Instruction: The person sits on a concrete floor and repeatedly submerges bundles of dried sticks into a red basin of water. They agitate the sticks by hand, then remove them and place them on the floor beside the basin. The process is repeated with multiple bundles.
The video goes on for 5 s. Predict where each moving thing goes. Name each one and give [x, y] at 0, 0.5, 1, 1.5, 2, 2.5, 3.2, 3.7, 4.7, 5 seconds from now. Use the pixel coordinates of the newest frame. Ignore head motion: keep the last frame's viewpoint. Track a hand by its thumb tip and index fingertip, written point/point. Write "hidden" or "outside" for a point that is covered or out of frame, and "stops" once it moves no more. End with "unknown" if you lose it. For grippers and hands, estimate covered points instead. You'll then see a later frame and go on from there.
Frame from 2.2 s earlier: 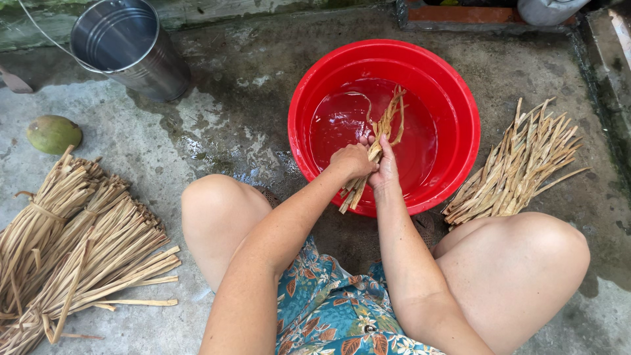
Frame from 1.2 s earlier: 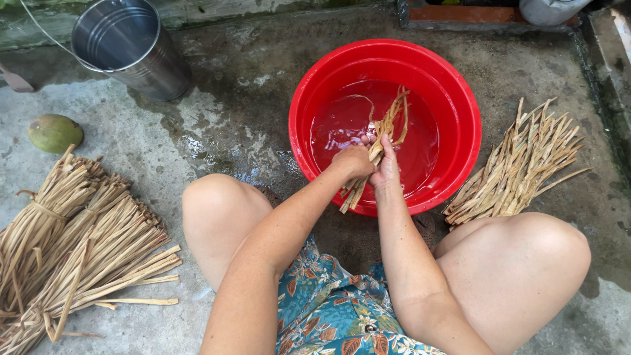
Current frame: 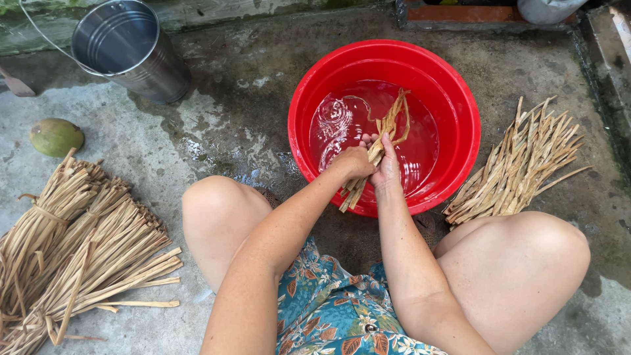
small bundle of dried sticks: [377, 150] [377, 149] [377, 151] [378, 148] [372, 131] [374, 131] [378, 132] stops
left hand: [374, 169]/[364, 165] [373, 168]/[363, 165] [374, 171]/[366, 158] [375, 169]/[368, 158] [371, 146]/[363, 138] [364, 143]/[361, 132] [371, 145]/[366, 133] [365, 156]/[363, 138] [370, 151]/[365, 139] [370, 150]/[364, 140]
right hand: [386, 134]/[375, 138] [386, 133]/[375, 139] [387, 135]/[378, 138] [389, 132]/[379, 137] [392, 115]/[380, 118] [392, 115]/[380, 117] [396, 118]/[384, 121] stops

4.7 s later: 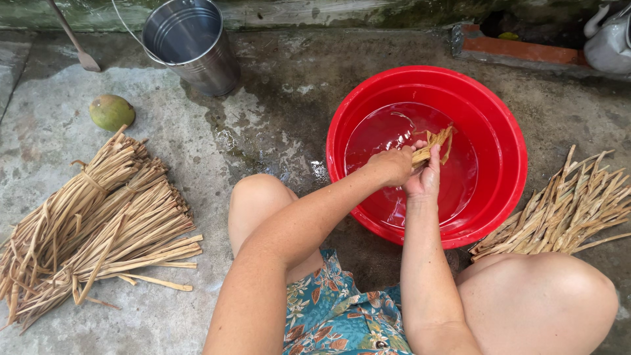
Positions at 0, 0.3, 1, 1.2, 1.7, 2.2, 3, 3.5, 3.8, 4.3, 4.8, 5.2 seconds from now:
small bundle of dried sticks: [419, 156] [419, 155] [420, 156] [420, 154] [412, 166] [402, 194] [388, 167] [399, 204] [401, 132] [389, 121] [388, 120] [391, 130]
left hand: [409, 171]/[405, 158] [409, 170]/[404, 159] [413, 171]/[405, 158] [415, 169]/[404, 158] [404, 183]/[395, 182] [395, 199]/[381, 193] [373, 178]/[366, 177] [393, 202]/[397, 191] [378, 140]/[379, 139] [383, 117]/[386, 130] [385, 119]/[388, 130] [388, 128]/[388, 139]
right hand: [438, 145]/[426, 145] [437, 145]/[427, 145] [438, 145]/[426, 146] [445, 145]/[426, 142] [422, 148]/[411, 146] [467, 190]/[450, 188] [379, 160]/[375, 160] [450, 196]/[437, 195] [459, 209]/[434, 211] [421, 162]/[405, 159] [415, 156]/[398, 155] [410, 150]/[385, 150]

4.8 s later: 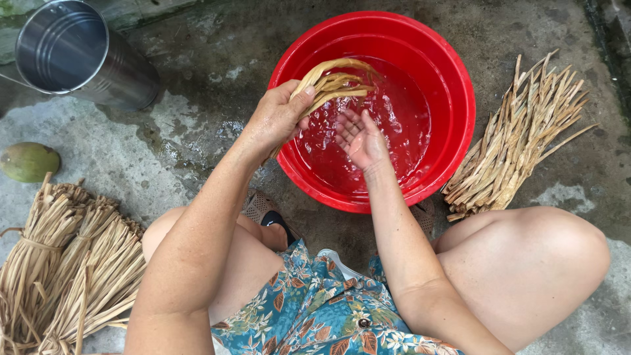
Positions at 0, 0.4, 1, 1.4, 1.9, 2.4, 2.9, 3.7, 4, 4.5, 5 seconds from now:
small bundle of dried sticks: [315, 87] [324, 96] [327, 102] [334, 108] [342, 114] [342, 115] [353, 127] [334, 110] [346, 141] [339, 93] [345, 91]
left hand: [311, 87]/[320, 97] [318, 96]/[325, 107] [318, 108]/[326, 113] [325, 115]/[329, 112] [333, 125]/[333, 114] [334, 120]/[331, 124] [346, 155]/[336, 156] [310, 127]/[305, 131] [328, 180]/[320, 182] [293, 119]/[296, 120] [314, 143]/[314, 132]
right hand: [366, 111]/[348, 114] [357, 107]/[332, 114] [350, 117]/[333, 111] [353, 114]/[335, 106] [353, 110]/[334, 103] [351, 109]/[334, 107] [356, 117]/[347, 118] [362, 129]/[339, 136] [335, 135]/[331, 137] [444, 136]/[418, 143] [397, 155]/[407, 161]

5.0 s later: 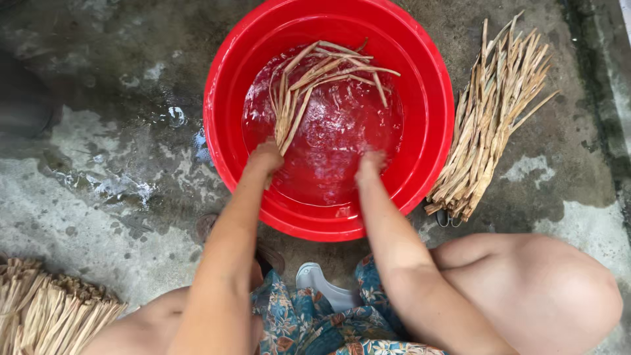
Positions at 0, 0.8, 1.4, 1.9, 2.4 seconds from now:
small bundle of dried sticks: [301, 87] [301, 91] [355, 152] [309, 129] [324, 198]
left hand: [274, 157]/[272, 141] [294, 172]/[285, 162] [330, 209]/[321, 201] [285, 171]/[276, 179] [294, 246]/[285, 237]
right hand: [368, 146]/[379, 149] [322, 151]/[321, 156] [357, 141]/[353, 137] [291, 143]/[280, 142] [390, 142]/[374, 144]

